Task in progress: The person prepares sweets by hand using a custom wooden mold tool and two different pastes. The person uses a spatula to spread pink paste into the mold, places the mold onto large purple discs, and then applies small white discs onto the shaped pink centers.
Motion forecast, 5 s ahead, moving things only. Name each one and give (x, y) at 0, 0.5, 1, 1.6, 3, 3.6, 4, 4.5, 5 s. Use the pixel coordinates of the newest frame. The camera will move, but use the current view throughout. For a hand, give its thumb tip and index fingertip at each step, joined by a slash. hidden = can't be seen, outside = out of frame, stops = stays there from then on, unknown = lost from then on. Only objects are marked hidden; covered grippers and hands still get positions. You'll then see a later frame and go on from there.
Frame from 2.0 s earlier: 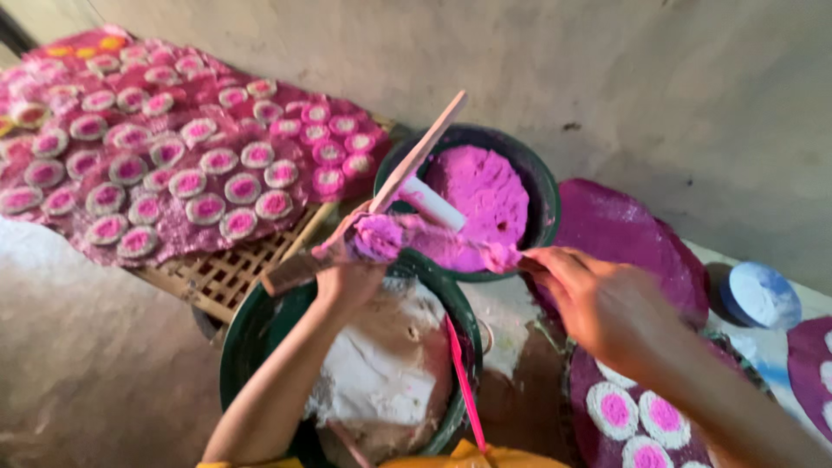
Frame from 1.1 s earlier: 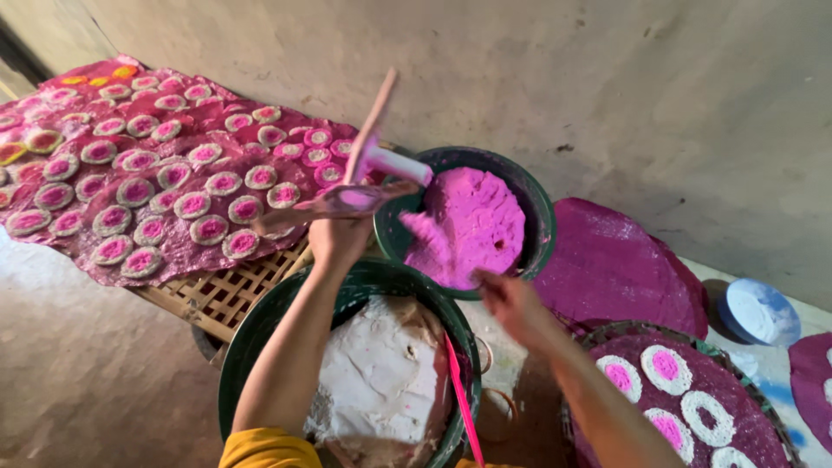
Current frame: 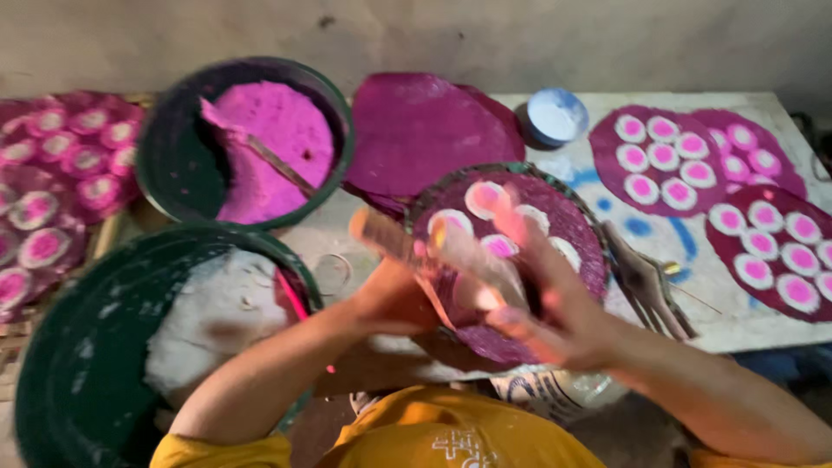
wooden dough press with brass nozzle and white plunger: (455, 273) (620, 280) (577, 265) (619, 230) (560, 177) (427, 120) (438, 127) stops
left hand: (462, 328)/(477, 270) (531, 208)/(569, 173) (502, 195)/(520, 197) (543, 153)/(559, 148) (499, 103)/(515, 108) (378, 275)/(387, 270) (396, 271)/(402, 261) (428, 253)/(418, 235) (434, 249)/(431, 249)
right hand: (499, 316)/(507, 216) (707, 281)/(655, 322) (642, 272)/(632, 311) (691, 226)/(658, 269) (609, 174)/(604, 206) (446, 124)/(472, 100) (506, 143)/(512, 121) (572, 217)/(585, 206) (586, 209)/(590, 206)

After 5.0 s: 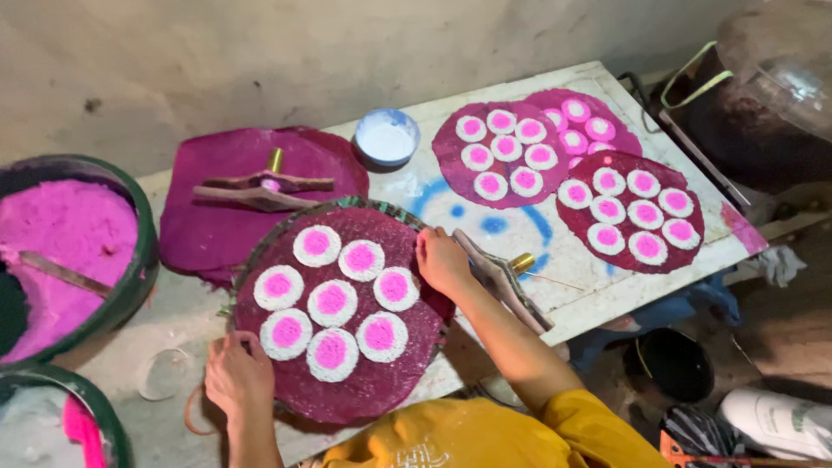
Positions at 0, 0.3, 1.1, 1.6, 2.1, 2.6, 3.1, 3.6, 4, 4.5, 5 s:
purple sheet with eight pink-and-white sweets: (341, 312) (344, 315) (358, 296) (356, 296) (389, 272) (611, 211) (588, 215) (572, 228) stops
round woven bamboo tray: (338, 304) (338, 304) (338, 304) (338, 304) (338, 304) (338, 304) (338, 304) (369, 279) (378, 289) (380, 303) (380, 303)
left hand: (255, 340)/(253, 340) (254, 332)/(244, 327) (265, 275)/(256, 269) (265, 287)/(256, 282) (299, 250)/(292, 236) (543, 186)/(536, 170) (459, 197)/(455, 184) (264, 327)/(250, 320) (260, 285)/(257, 280) (263, 247)/(261, 233) (248, 241)/(253, 228)
right hand: (418, 245)/(423, 241) (414, 250)/(419, 242) (434, 242)/(437, 227) (435, 244)/(439, 238) (483, 219)/(479, 213) (683, 143)/(685, 139) (605, 218)/(613, 205) (513, 297)/(522, 271) (459, 284)/(470, 253) (447, 261)/(459, 237) (305, 213)/(296, 170)

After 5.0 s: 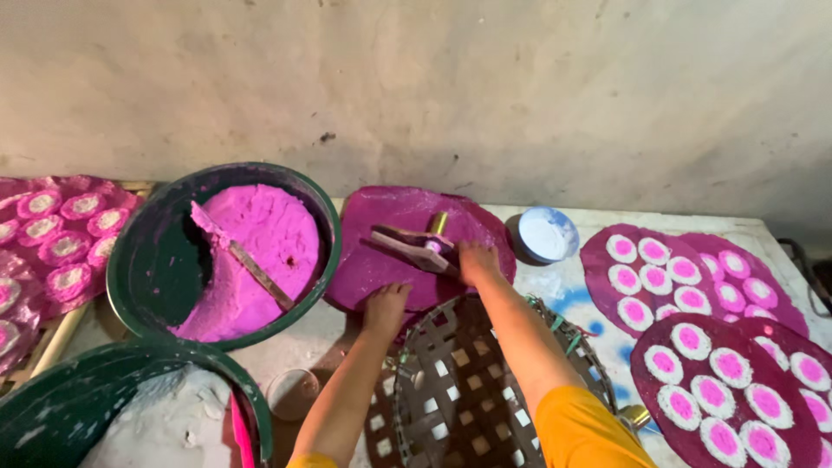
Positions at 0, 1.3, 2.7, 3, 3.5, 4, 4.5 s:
wooden dough press with brass nozzle and white plunger: (426, 248) (771, 412) (632, 346) (655, 357) (677, 364) (676, 362) (705, 384)
stack of plain purple sheets: (416, 247) (445, 170) (502, 392) (507, 388) stops
left hand: (405, 292)/(411, 281) (404, 160)/(414, 141) (431, 430)/(370, 389) (451, 398)/(422, 377) (431, 349)/(434, 344) (468, 377)/(455, 344) (322, 404)/(321, 392)
right hand: (455, 279)/(459, 236) outside/(724, 445) (631, 424)/(630, 397) (641, 433)/(645, 405) (654, 437)/(664, 412) (656, 437)/(666, 411) (662, 460)/(656, 409)

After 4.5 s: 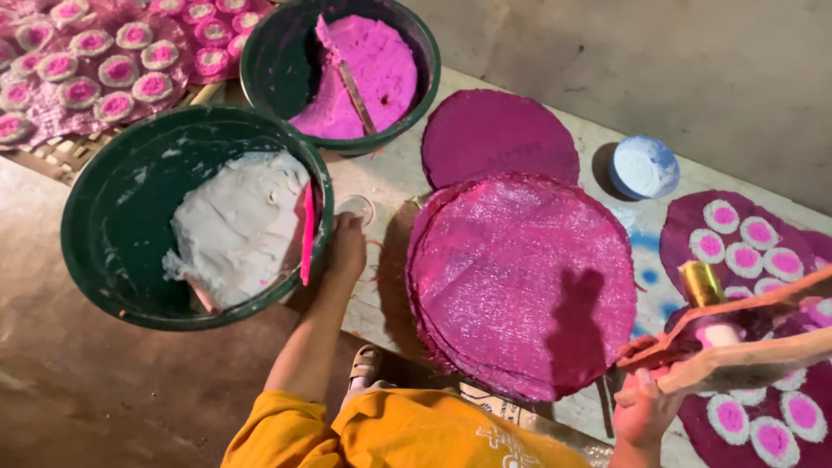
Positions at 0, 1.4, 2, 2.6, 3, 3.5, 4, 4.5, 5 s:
wooden dough press with brass nozzle and white plunger: (728, 341) (481, 276) (463, 254) (455, 240) (569, 263) (662, 339) (676, 354) (643, 346) (548, 271)
orange ring: (411, 251) (411, 251) (411, 251) (411, 251) (411, 251) (436, 258) (451, 259) (466, 224) (465, 239)
left hand: (360, 224)/(363, 215) (381, 152)/(438, 158) (369, 165)/(394, 184) (379, 152)/(397, 177) (454, 234)/(463, 229) (446, 290)/(456, 240) (448, 299)/(453, 229) (453, 237)/(462, 219) (468, 196)/(479, 167)
right hand: (643, 374)/(662, 336) (531, 304)/(495, 335) (506, 267)/(515, 322) (497, 264)/(495, 301) (616, 302)/(586, 338) (673, 422)/(600, 393) (677, 429)/(599, 396) (652, 419)/(586, 370) (590, 309)/(542, 326)

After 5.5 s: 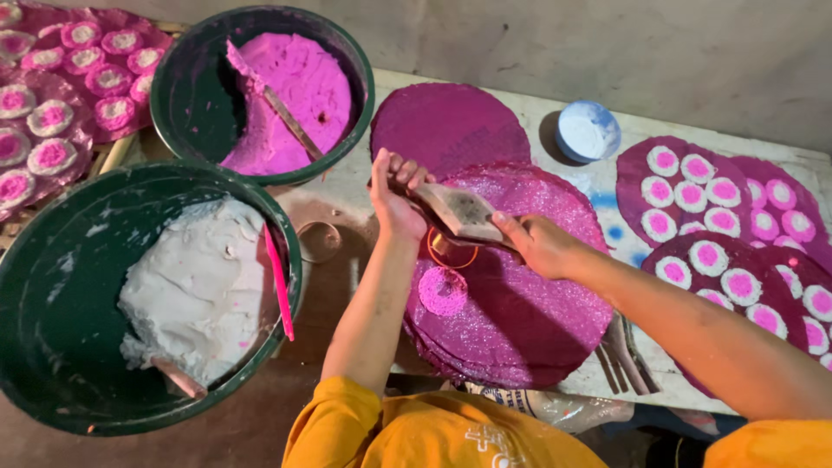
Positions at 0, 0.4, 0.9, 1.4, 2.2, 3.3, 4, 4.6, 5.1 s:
wooden dough press with brass nozzle and white plunger: (462, 217) (480, 216) (479, 222) (586, 224) (558, 450) (356, 287) (361, 283) (276, 222) (282, 200)
orange ring: (452, 246) (452, 246) (452, 246) (452, 246) (452, 246) (452, 246) (452, 246) (458, 236) (541, 240)
left hand: (382, 152)/(392, 172) (408, 159)/(414, 177) (415, 161)/(420, 180) (503, 285)/(485, 215) (518, 441)/(518, 422) (328, 339)/(354, 326) (324, 331)/(353, 322) (276, 270)/(286, 265) (285, 242)/(287, 240)
right hand: (498, 215)/(518, 258) (518, 215)/(528, 244) (521, 221)/(536, 256) (626, 274)/(598, 296) (652, 451)/(645, 429) (424, 330)/(395, 355) (451, 326)/(387, 339) (416, 247)/(465, 196) (442, 249)/(448, 234)

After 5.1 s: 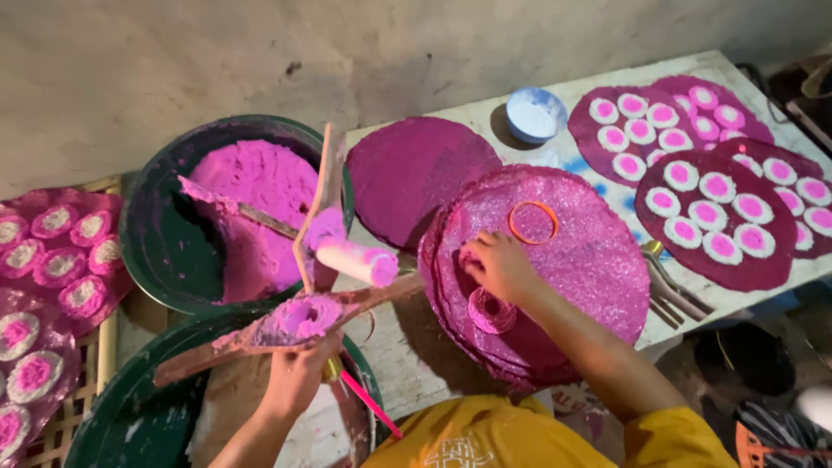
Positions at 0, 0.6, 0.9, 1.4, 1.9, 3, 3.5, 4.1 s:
wooden dough press with brass nozzle and white plunger: (312, 299) (315, 257) (246, 298) outside outside (257, 277) (254, 283) (222, 255)
wooden spatula with pink paste: (254, 214) (254, 214) (254, 214) (239, 193) (231, 236) (343, 275) (342, 276) (304, 246)
small piece of piped pink dough: (473, 260) (436, 228) (287, 262) hidden hidden hidden hidden hidden
left hand: (334, 336)/(335, 333) (340, 263)/(306, 227) (281, 305)/(263, 282) (51, 442)/outside (53, 444)/(8, 433) (280, 286)/(266, 261) (281, 288)/(259, 255) (236, 250)/(200, 220)
right hand: (467, 269)/(465, 255) (460, 244)/(434, 218) (309, 278)/(243, 272) (250, 219)/(229, 189) (252, 228)/(225, 235) (448, 268)/(379, 250) (427, 280)/(370, 249) (346, 273)/(336, 269)

